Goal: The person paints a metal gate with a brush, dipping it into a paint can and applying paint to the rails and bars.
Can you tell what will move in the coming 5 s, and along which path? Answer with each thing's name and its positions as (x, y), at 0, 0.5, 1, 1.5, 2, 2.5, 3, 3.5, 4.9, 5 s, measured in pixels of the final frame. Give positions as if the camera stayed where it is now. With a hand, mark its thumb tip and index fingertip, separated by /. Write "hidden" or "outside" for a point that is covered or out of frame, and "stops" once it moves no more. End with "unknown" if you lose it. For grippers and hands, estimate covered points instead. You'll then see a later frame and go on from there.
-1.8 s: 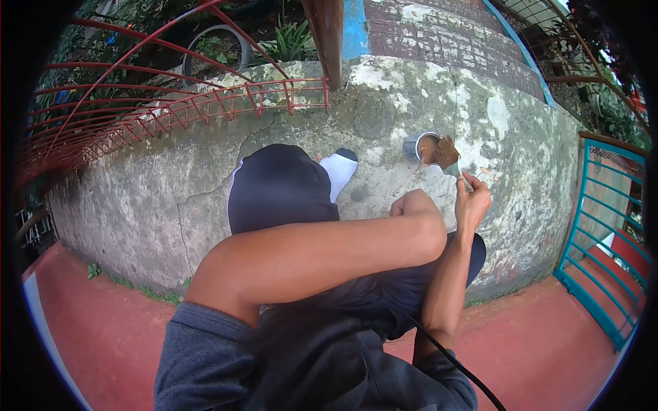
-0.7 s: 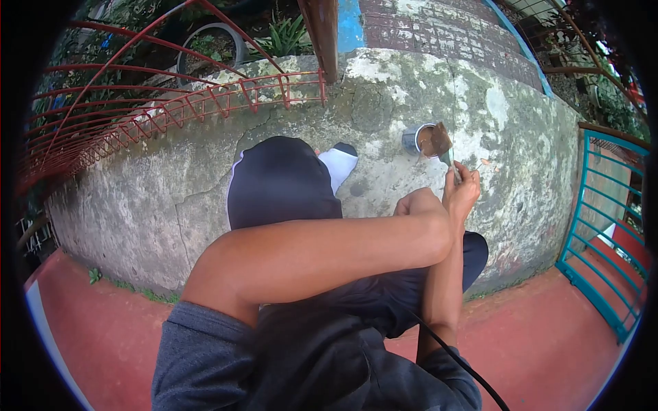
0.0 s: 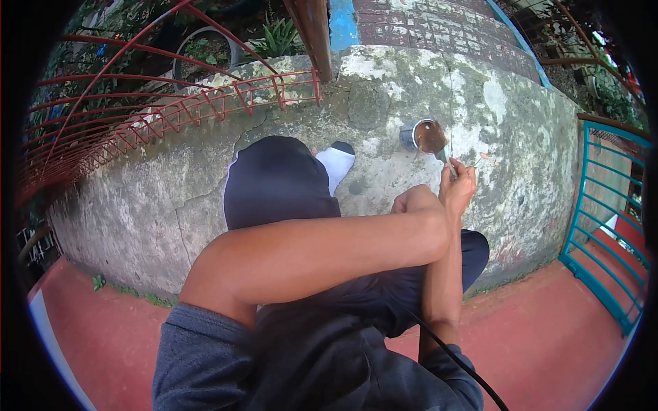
left hand: (390, 247)/(400, 236) (393, 248)/(403, 236) (394, 246)/(403, 234) (395, 247)/(405, 236) (394, 247)/(403, 235) (396, 245)/(405, 232) (396, 246)/(405, 233) (399, 246)/(407, 233) (400, 221)/(404, 222) (391, 199)/(392, 196)

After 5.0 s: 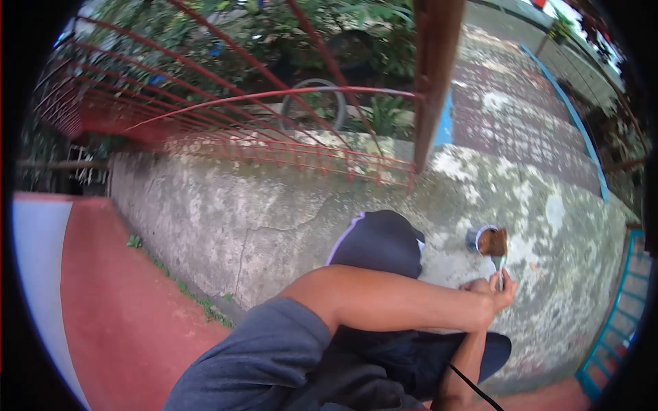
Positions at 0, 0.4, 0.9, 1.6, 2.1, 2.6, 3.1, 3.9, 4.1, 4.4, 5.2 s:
paintbrush with pale green handle: (498, 254) (491, 255) (491, 254) (491, 255) (491, 256) (510, 259) (517, 225) (503, 171) (494, 172) (469, 191) (501, 200)
left hand: (444, 288)/(445, 286) (497, 281)/(497, 274) (501, 282)/(494, 280) (505, 284)/(496, 281) (498, 287)/(499, 281) (462, 317)/(463, 305) (432, 332)/(433, 321) (429, 324)/(431, 315) (421, 323)/(422, 321) (402, 344)/(395, 332) (404, 346)/(385, 319)
right hand: (498, 275)/(505, 270) (487, 231)/(489, 224) (488, 233)/(488, 226) (492, 257)/(489, 251) (505, 279)/(502, 272) (507, 284)/(504, 283) (521, 261)/(520, 253) (507, 229)/(487, 226) (501, 232)/(485, 234) (479, 243)/(467, 231) (494, 260)/(501, 242)

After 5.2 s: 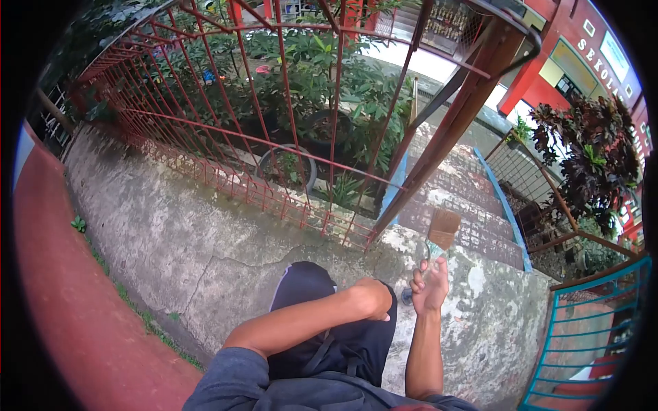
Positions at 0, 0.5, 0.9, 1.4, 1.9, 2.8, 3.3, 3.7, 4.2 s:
paintbrush with pale green handle: (439, 240) (569, 238) hidden hidden hidden (615, 142) (594, 121) (567, 116) (511, 118)
left hand: (388, 322)/(372, 309) (423, 369)/(352, 343) (430, 380)/(308, 364) (586, 328)/(550, 357) (594, 291)/(576, 307) (596, 241)/(590, 257) (578, 239)/(566, 240) (581, 193)/(572, 181) (523, 197)/(512, 191)
right hand: (436, 268)/(439, 261) (571, 288)/(565, 271) unknown

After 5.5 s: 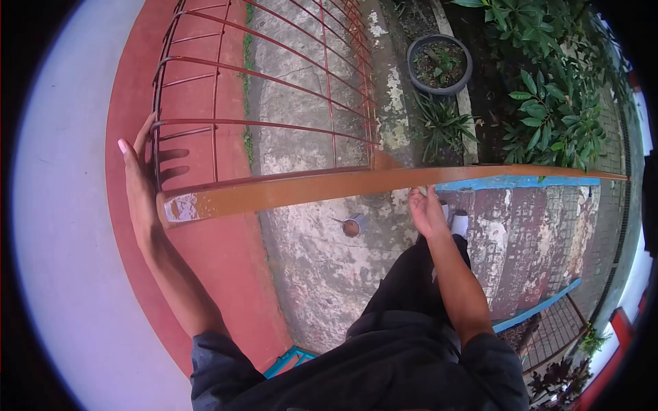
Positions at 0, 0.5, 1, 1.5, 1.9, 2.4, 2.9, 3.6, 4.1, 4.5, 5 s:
paintbrush with pale green handle: (392, 164) (354, 151) (313, 154) (366, 162) (391, 195) (451, 285) (303, 62) (195, 135) (195, 135) (216, 134) (245, 130)
left hand: (120, 137)/(158, 113) (135, 120)/(161, 117) (135, 122)/(161, 122) (134, 124)/(160, 121) (131, 128)/(160, 120) (119, 145)/(154, 135) (123, 134)/(153, 132) (114, 134)/(155, 125) (115, 136)/(154, 128) (111, 142)/(147, 132) (116, 143)/(148, 136)
right hand: (431, 183)/(422, 184) (375, 134)/(373, 131) (332, 125)/(327, 126) (385, 147)/(377, 147) (406, 200)/(402, 196) (478, 264)/(461, 257) (334, 16)/(326, 12) (228, 104)/(219, 95) (228, 105)/(219, 93) (245, 114)/(237, 102) (274, 112)/(266, 100)

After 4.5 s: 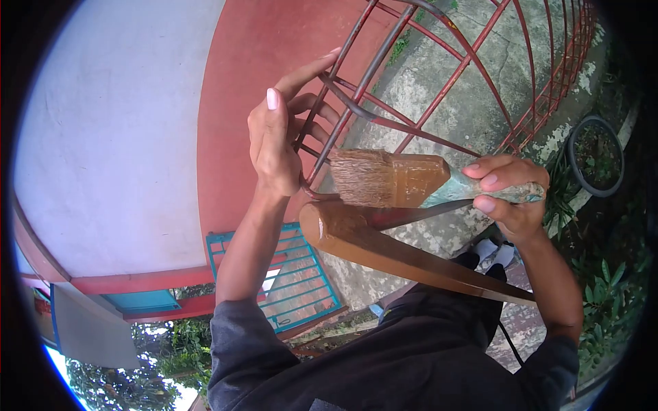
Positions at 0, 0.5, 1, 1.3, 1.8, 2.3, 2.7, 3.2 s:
paintbrush with pale green handle: (428, 182) (451, 181) (471, 189) (445, 194) (463, 204) (481, 209) (466, 210) (466, 205)
left hand: (264, 82)/(329, 64) (272, 83)/(327, 68) (272, 86)/(324, 64) (272, 86)/(323, 64) (272, 86)/(325, 63) (281, 83)/(322, 59) (282, 80)/(313, 60) (267, 85)/(312, 63)
right hand: (471, 204)/(477, 187) (487, 199)/(493, 185) (504, 203)/(509, 187) (491, 210)/(499, 190) (497, 219)/(505, 204) (505, 224)/(511, 211) (494, 223)/(497, 212) (496, 215)/(498, 203)

